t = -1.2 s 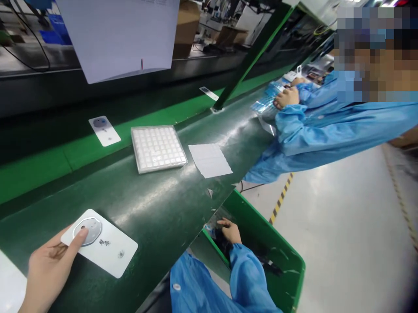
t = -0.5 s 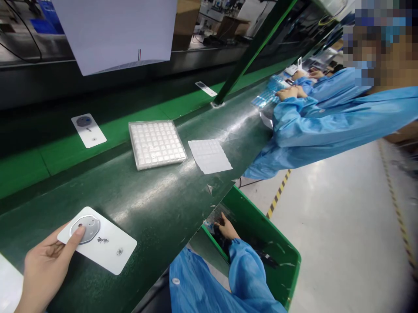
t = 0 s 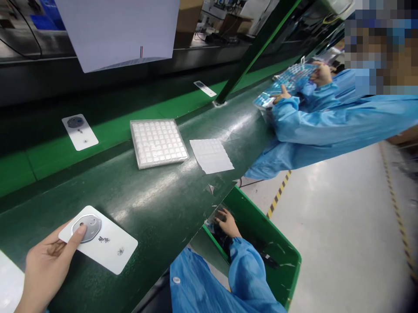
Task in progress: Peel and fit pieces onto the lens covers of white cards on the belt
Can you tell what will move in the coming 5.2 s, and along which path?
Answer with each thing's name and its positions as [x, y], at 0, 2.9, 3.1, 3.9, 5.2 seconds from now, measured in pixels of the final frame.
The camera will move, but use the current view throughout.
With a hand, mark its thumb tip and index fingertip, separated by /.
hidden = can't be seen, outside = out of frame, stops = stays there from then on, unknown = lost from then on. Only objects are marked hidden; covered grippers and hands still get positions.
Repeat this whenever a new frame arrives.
white card with round lens cover: [100, 239] hidden [91, 242] [86, 262] [86, 264]
small clear adhesive piece: hidden hidden [80, 213] [84, 233] [89, 232]
right hand: [215, 209]/[216, 209] [117, 173]/[123, 175] [71, 217]/[90, 213] [80, 237]/[84, 233] [89, 235]/[89, 239]

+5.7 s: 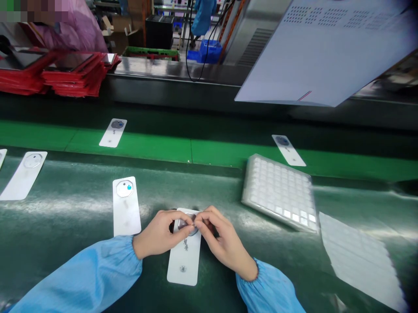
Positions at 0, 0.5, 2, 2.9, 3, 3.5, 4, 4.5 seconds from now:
white card with round lens cover: [185, 249] [182, 249] [186, 240] stops
left hand: [194, 227]/[194, 230] [193, 226]/[194, 228] [189, 222]/[190, 203] [189, 220]/[188, 198] [189, 220]/[187, 197] [189, 220]/[186, 197] [190, 221]/[189, 199] [189, 222]/[191, 202]

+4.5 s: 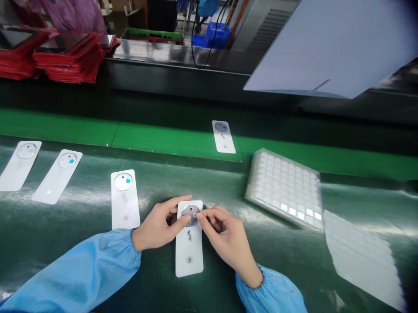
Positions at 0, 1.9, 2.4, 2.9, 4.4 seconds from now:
white card with round lens cover: [189, 239] [153, 163] [140, 124] [140, 124] hidden
white card with round lens cover: [57, 176] [57, 176] [67, 168] [99, 196] hidden
left hand: [190, 217]/[192, 197] [158, 142]/[151, 132] [98, 147]/[80, 132] [113, 180]/[109, 170] unknown

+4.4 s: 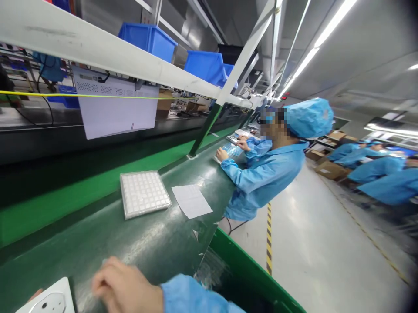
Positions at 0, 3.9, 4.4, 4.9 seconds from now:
right hand: [100, 297]/[98, 297] [209, 276]/[212, 279] [216, 265]/[219, 266] [219, 244]/[220, 242]

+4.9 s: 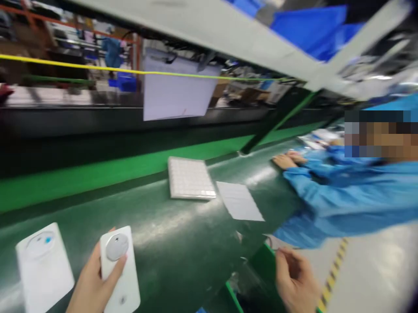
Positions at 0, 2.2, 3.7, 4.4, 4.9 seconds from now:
white card with round lens cover: [121, 271] [106, 261] [108, 276] [109, 281] [110, 280]
small clear adhesive piece: [271, 241] [112, 242] [119, 250] stops
left hand: [121, 253]/[111, 233] [112, 247]/[112, 240] [113, 258]/[103, 230] [116, 260]/[108, 230] [117, 260]/[108, 231]
right hand: [272, 250]/[270, 249] [113, 246]/[116, 242] [119, 252]/[123, 253] [118, 253]/[122, 258] [115, 251]/[122, 258]

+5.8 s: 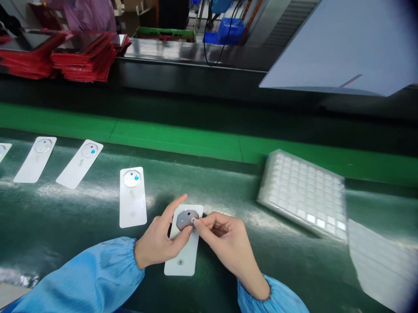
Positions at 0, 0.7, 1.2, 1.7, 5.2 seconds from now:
white card with round lens cover: [184, 241] [183, 238] [183, 204] [205, 131] hidden
left hand: [190, 229]/[186, 195] [192, 217]/[185, 225] [154, 185]/[156, 176] [92, 165]/[72, 153] unknown
right hand: [193, 221]/[197, 233] [193, 226]/[189, 220] [186, 210]/[184, 210] unknown

